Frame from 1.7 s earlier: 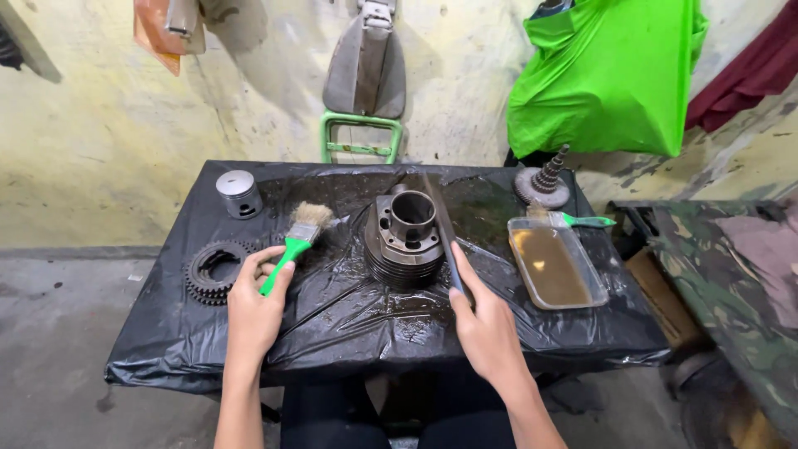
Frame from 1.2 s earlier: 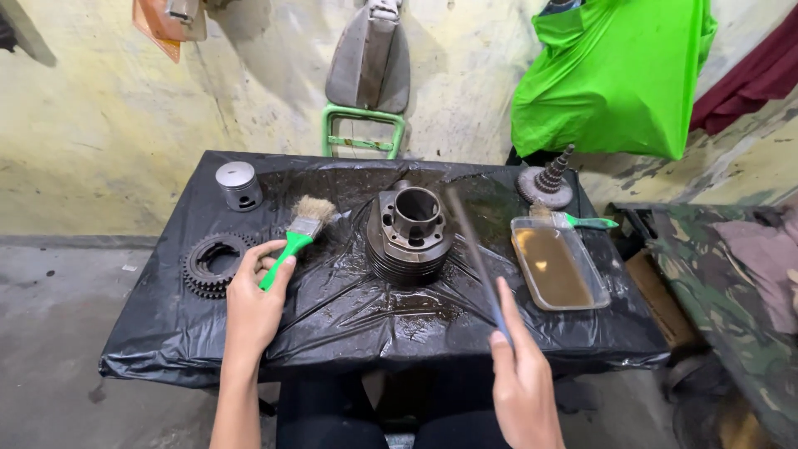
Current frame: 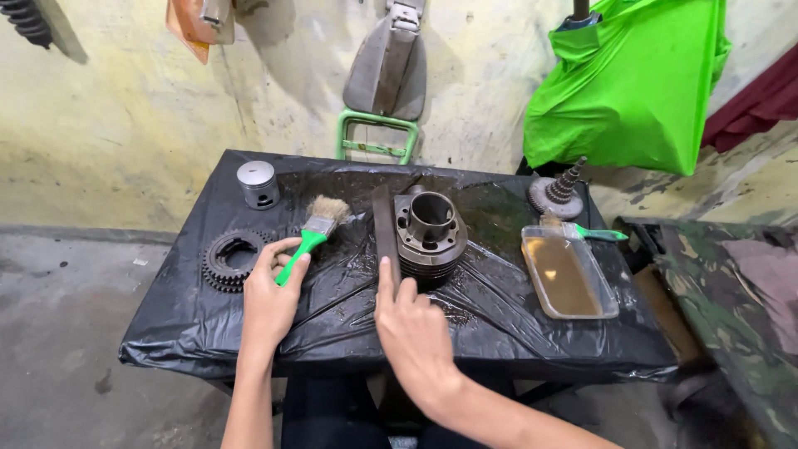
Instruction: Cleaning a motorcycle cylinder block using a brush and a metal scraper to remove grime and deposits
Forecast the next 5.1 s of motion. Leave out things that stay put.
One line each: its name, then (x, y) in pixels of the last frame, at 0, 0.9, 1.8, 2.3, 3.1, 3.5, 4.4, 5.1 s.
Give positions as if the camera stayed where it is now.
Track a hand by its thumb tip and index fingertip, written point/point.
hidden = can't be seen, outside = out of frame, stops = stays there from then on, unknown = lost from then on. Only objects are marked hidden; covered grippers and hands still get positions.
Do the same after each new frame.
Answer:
flat metal file scraper: (385, 243) (383, 237) (387, 267) (388, 266) (385, 257) (383, 240) (391, 280) (388, 267)
right hand: (399, 302)/(388, 258) (371, 288)/(384, 247) (377, 334)/(390, 286) (381, 338)/(391, 290) (374, 319)/(388, 274) (378, 305)/(388, 258) (391, 358)/(401, 306) (380, 339)/(394, 289)

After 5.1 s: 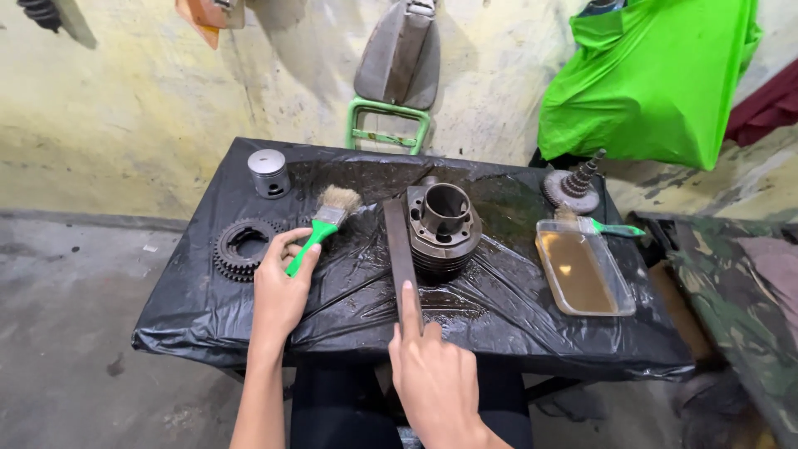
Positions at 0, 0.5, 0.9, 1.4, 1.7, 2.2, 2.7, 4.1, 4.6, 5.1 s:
flat metal file scraper: (401, 259) (396, 223) (399, 248) (409, 269) (521, 303) (599, 280) (610, 283) (493, 268) (503, 267) (493, 247)
right hand: (393, 332)/(408, 282) (382, 272)/(400, 232) (386, 312)/(403, 264) (418, 341)/(424, 290) (573, 371)/(552, 325) (609, 335)/(614, 295) (627, 331)/(624, 298) (497, 330)/(500, 284) (518, 330)/(514, 284) (504, 294)/(501, 258)

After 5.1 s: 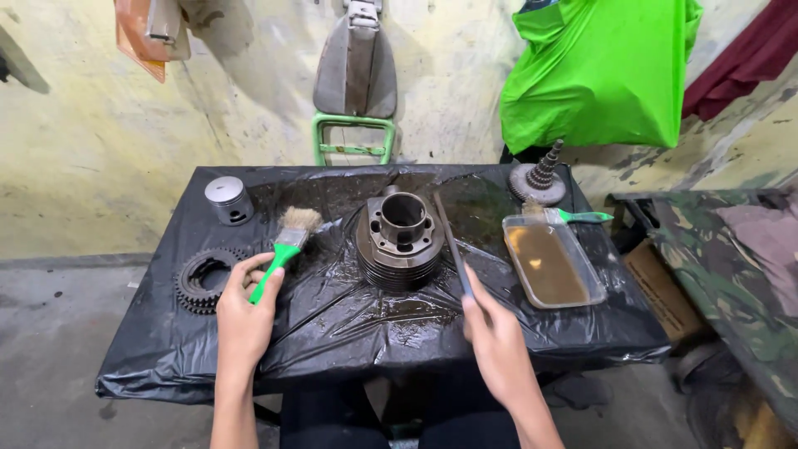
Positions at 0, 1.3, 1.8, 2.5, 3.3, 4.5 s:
flat metal file scraper: (454, 252) (462, 291) (459, 276) (461, 282) (456, 254) (449, 236)
right hand: (467, 298)/(465, 262) (479, 341)/(471, 302) (472, 309)/(466, 279) (475, 324)/(469, 288) (466, 283)/(462, 250) (467, 274)/(462, 242)

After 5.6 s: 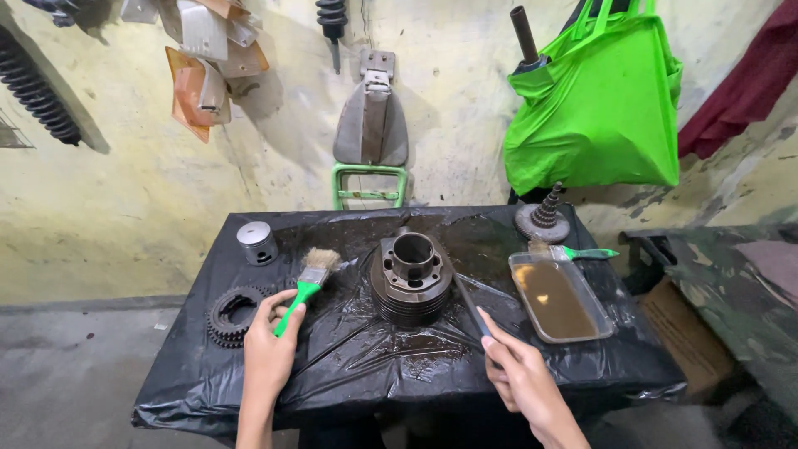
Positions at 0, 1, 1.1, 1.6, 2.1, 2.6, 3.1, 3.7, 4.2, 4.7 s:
flat metal file scraper: (464, 293) (463, 296) (469, 313) (465, 305) (458, 279) (454, 280) (458, 315) (448, 318) (441, 315) (458, 286)
right hand: (486, 338)/(479, 307) (476, 334)/(473, 303) (483, 352)/(478, 317) (477, 347)/(473, 312) (474, 315)/(469, 285) (473, 320)/(465, 286) (464, 380)/(465, 327) (437, 382)/(452, 327) (404, 379)/(438, 324) (465, 342)/(476, 297)

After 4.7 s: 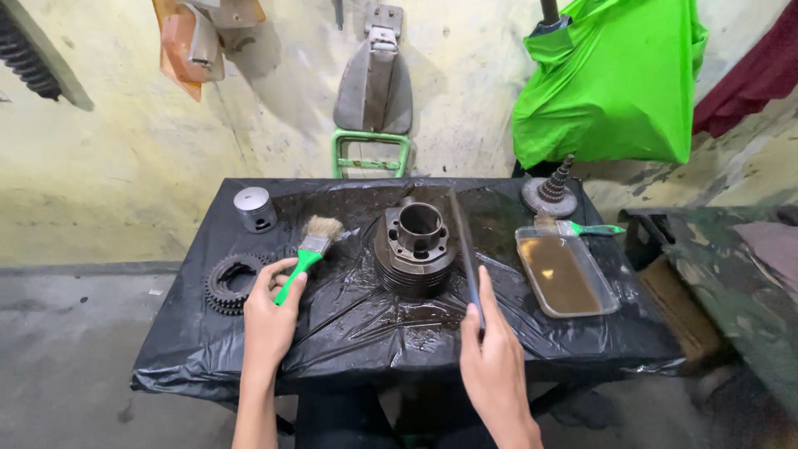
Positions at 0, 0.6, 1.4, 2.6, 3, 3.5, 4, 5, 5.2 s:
flat metal file scraper: (468, 256) (431, 279) (474, 292) (425, 278) (449, 285) (472, 286) (432, 272) (381, 279) (376, 251)
right hand: (473, 313)/(485, 268) (481, 330)/(456, 287) (530, 340)/(496, 300) (481, 312)/(449, 280) (506, 320)/(473, 285) (526, 326)/(494, 292) (481, 319)/(456, 277) (375, 338)/(384, 292) (368, 300)/(378, 259)

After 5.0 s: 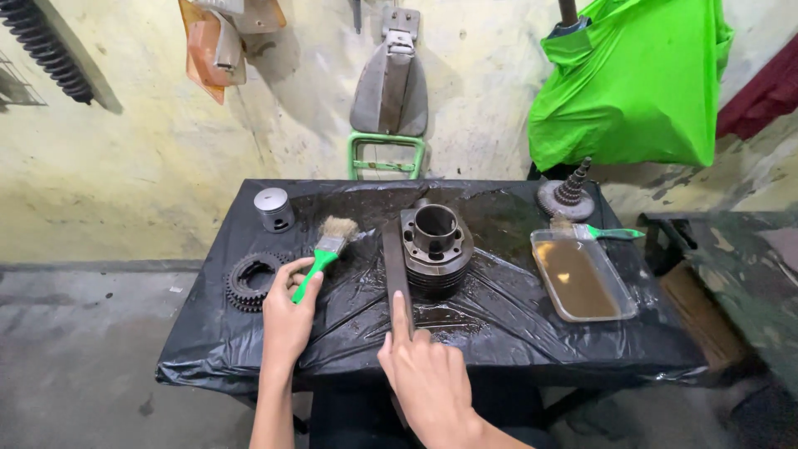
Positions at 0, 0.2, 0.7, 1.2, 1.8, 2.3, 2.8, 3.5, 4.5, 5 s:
flat metal file scraper: (397, 279) (392, 252) (393, 268) (398, 288) (400, 296) (395, 260) (479, 286) (497, 290) (445, 276) (492, 297)
right hand: (390, 338)/(400, 292) (384, 300)/(394, 260) (380, 322)/(394, 281) (389, 351)/(403, 302) (394, 364)/(405, 313) (411, 313)/(411, 266) (532, 331)/(504, 287) (552, 331)/(525, 291) (493, 319)/(469, 278) (545, 345)/(519, 301)

